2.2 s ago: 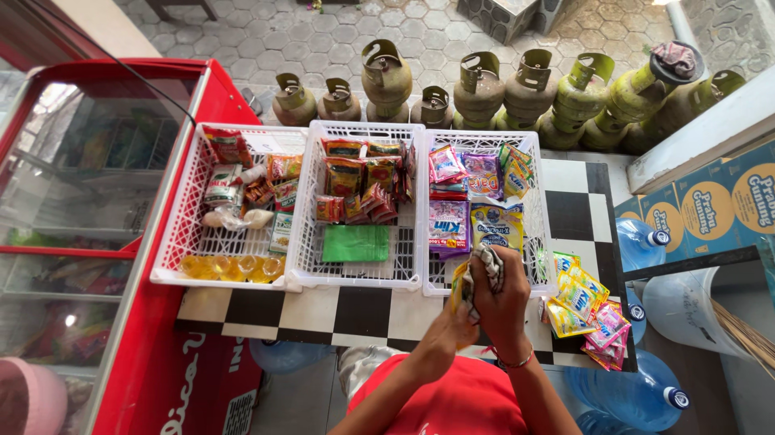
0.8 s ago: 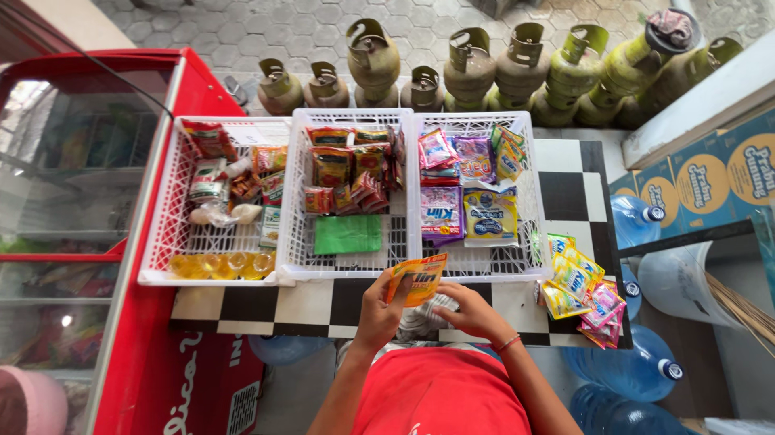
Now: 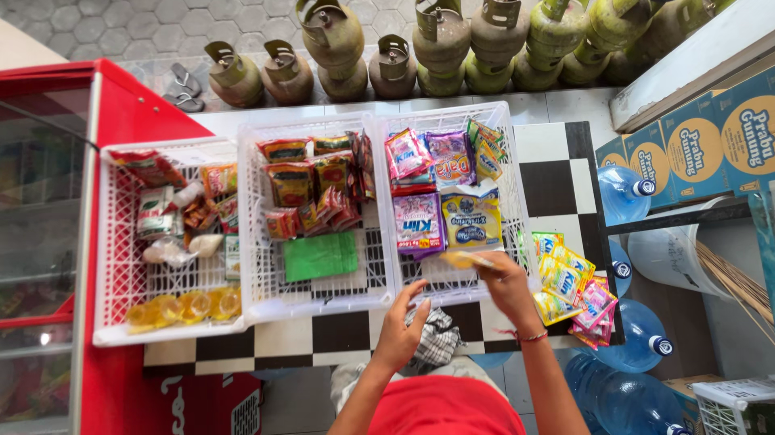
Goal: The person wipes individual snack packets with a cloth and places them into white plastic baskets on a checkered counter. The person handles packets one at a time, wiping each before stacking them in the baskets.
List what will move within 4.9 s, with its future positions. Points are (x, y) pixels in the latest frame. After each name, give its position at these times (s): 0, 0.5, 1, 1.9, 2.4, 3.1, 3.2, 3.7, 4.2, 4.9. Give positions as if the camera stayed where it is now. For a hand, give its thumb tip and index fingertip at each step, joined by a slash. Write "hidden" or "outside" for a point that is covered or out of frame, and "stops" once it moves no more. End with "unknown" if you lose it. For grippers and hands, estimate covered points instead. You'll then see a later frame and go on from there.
checkered cloth: (434, 338) (434, 338) (434, 338) (434, 338) (434, 338) (413, 318) (393, 334) (337, 388) (315, 415) (338, 418)
yellow Klin packet: (467, 260) (483, 162) (487, 154) stops
yellow Klin packet: (561, 280) (561, 280) (561, 280) (555, 259) (492, 306) (308, 376) (304, 385) (315, 373) (291, 424) outside
left hand: (428, 305)/(425, 283) (467, 189)/(460, 174) (481, 169)/(475, 153) (484, 289)/(487, 271) (418, 329)/(446, 325) (300, 374)/(320, 347) (288, 377)/(312, 348) (314, 390)/(323, 340) outside/(329, 384) (261, 422)/(293, 400)
right hand: (479, 267)/(474, 259) (493, 165)/(493, 159) (485, 171)/(485, 174) (534, 259)/(567, 247) (503, 335)/(500, 312) (406, 341)/(386, 312) (401, 343)/(376, 323) (329, 421)/(363, 361) (317, 427)/(309, 396) (349, 406)/(339, 372)

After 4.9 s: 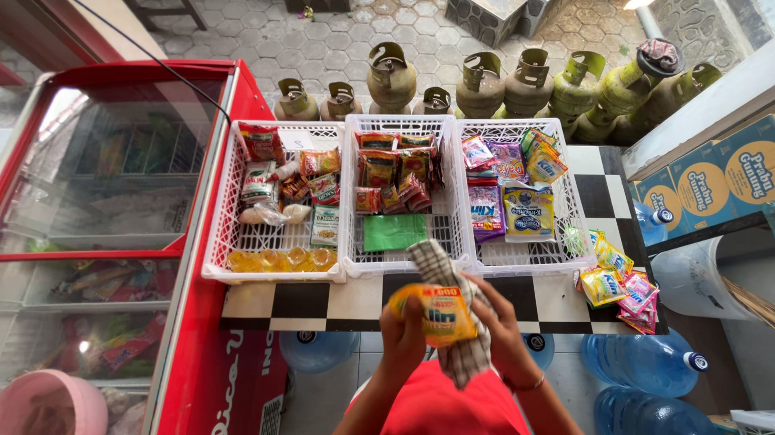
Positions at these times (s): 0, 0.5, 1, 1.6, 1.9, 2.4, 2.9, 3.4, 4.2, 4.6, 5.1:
checkered cloth: (458, 326) (473, 302) (440, 335) (461, 306) (465, 310) (464, 317) (464, 339) (492, 360) (457, 284) (476, 293) (474, 306)
yellow Klin packet: (436, 314) (456, 327) (438, 276) (451, 279) (453, 274) (449, 277) (451, 277) (466, 299) (443, 290) (452, 284) (452, 282)
left hand: (417, 295)/(433, 290) (448, 289)/(461, 277) (440, 288)/(427, 253) (452, 299)/(439, 260) (451, 290)/(443, 247) (448, 296)/(439, 249) (451, 309)/(438, 256) (464, 299)/(430, 253) (433, 282)/(450, 258) (459, 297)/(463, 270) (455, 296)/(460, 272)
right hand: (476, 307)/(463, 282) (473, 313)/(475, 285) (443, 336)/(450, 298) (459, 315)/(464, 281) (459, 321)/(463, 283) (460, 325)/(463, 286) (465, 333)/(466, 290) (493, 327)/(487, 298) (458, 315)/(458, 280) (473, 307)/(472, 276) (472, 304)/(473, 277)

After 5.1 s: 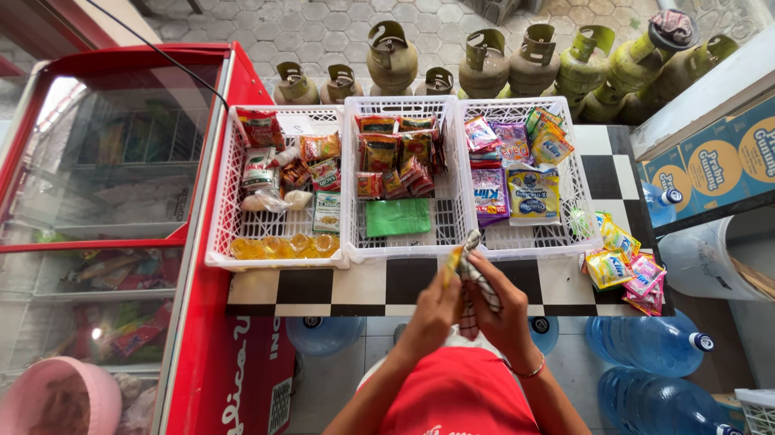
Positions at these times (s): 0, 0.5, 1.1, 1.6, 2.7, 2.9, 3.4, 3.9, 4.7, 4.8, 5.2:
checkered cloth: (475, 288) (477, 318) (449, 294) (442, 268) (475, 295) stops
yellow Klin packet: (452, 265) (463, 267) (443, 254) (465, 299) (483, 254) (510, 248) (562, 152) (541, 152) (550, 146) stops
yellow Klin packet: (608, 268) (608, 268) (608, 268) (608, 268) (608, 268) (608, 268) (608, 268) (608, 268) (610, 235) (604, 228) (627, 212)
left hand: (455, 278)/(460, 254) (454, 278)/(466, 254) (427, 268)/(446, 248) (446, 293)/(464, 288) (474, 254)/(478, 255) (511, 234)/(513, 237) (550, 181)/(540, 169) (534, 166)/(534, 159) (571, 165)/(554, 155) (570, 173)/(561, 165) (505, 232)/(506, 231)
right hand: (472, 286)/(473, 259) (473, 300)/(476, 278) (448, 318)/(450, 286) (459, 287)/(465, 263) (504, 297)/(502, 270) (510, 268)/(507, 260) (562, 155)/(564, 154) (551, 150)/(553, 143) (595, 225)/(622, 218) (599, 224)/(615, 216) (639, 218)/(641, 213)

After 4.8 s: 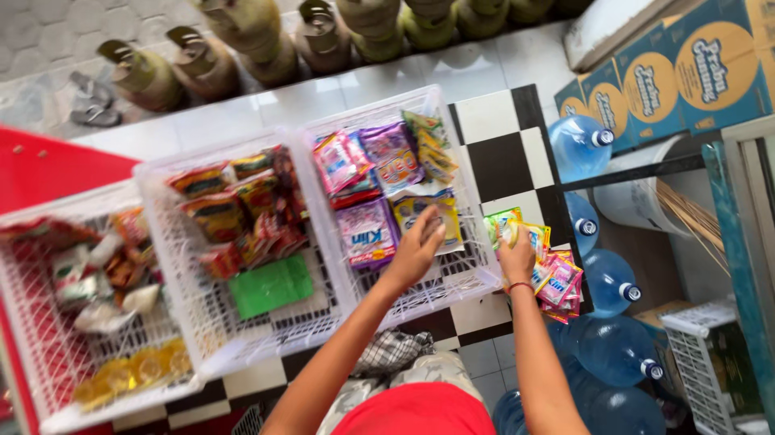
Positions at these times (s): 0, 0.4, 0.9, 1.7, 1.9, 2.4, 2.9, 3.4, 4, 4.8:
checkered cloth: (390, 352) (390, 352) (390, 352) (337, 422) outside outside outside outside outside outside
yellow Klin packet: (510, 236) (514, 257) (307, 376) outside outside outside outside outside outside outside
left hand: (441, 230)/(436, 208) (367, 346)/(376, 326) (293, 386)/(311, 364) outside/(253, 419) outside outside outside outside outside outside
right hand: (501, 238)/(519, 224) (522, 275)/(526, 263) (346, 415)/(336, 408) (370, 422)/(346, 424) outside/(316, 434) outside outside outside outside/(343, 417) outside

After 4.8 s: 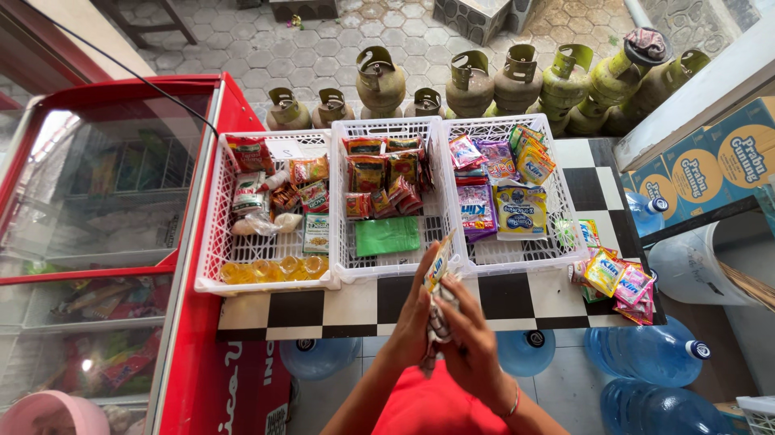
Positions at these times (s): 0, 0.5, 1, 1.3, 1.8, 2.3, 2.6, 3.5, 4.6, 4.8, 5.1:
checkered cloth: (437, 324) (424, 326) (449, 309) (472, 326) (472, 313) (471, 280) (439, 320) (460, 311) (455, 313) (457, 313) (471, 314)
yellow Klin packet: (438, 266) (422, 268) (428, 282) (452, 277) (391, 262) (450, 289) (425, 277) (439, 302) (396, 293) (423, 275) (464, 244)
left hand: (420, 295)/(424, 253) (390, 305)/(411, 253) (406, 319)/(418, 257) (441, 298)/(416, 248) (386, 274)/(407, 254) (449, 309)/(452, 277) (418, 298)/(422, 264) (426, 291)/(446, 274) (402, 296)/(389, 274) (449, 293)/(406, 253) (492, 265)/(441, 217)
right hand: (444, 328)/(437, 297) (435, 333)/(425, 302) (440, 338)/(453, 285) (466, 300)/(460, 286) (480, 299)/(481, 286) (463, 285)/(481, 259) (431, 323)/(436, 300) (455, 297)/(466, 281) (450, 303)/(447, 284) (453, 308)/(448, 291) (477, 288)/(471, 279)

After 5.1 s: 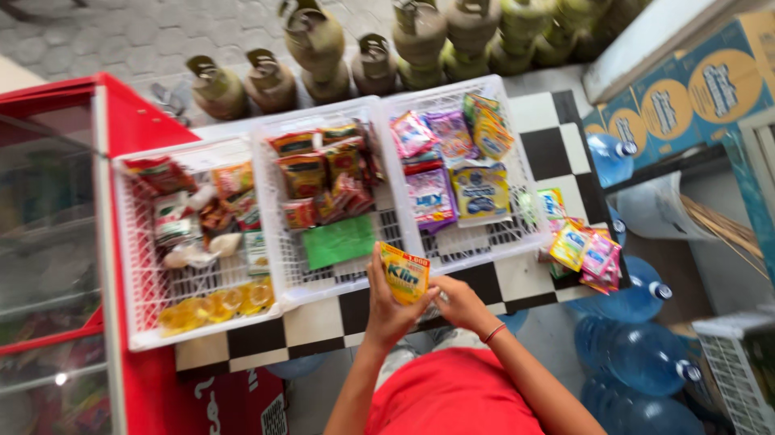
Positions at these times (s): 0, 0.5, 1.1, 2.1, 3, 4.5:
checkered cloth: (431, 308) (434, 302) (434, 302) (434, 302) (434, 302) (317, 430)
yellow Klin packet: (403, 273) (481, 197) (489, 131) (494, 125) stops
yellow Klin packet: (569, 245) (569, 245) (569, 245) (569, 245) (590, 227) (279, 410)
left hand: (436, 292)/(374, 244) (488, 215)/(464, 161) (481, 153)/(474, 132) (508, 140)/(491, 130) (454, 276)/(457, 261) outside/(281, 370)
right hand: (431, 296)/(424, 284) (472, 212)/(468, 206) (498, 131)/(494, 123) (563, 158)/(557, 157) (593, 245)/(599, 224) outside

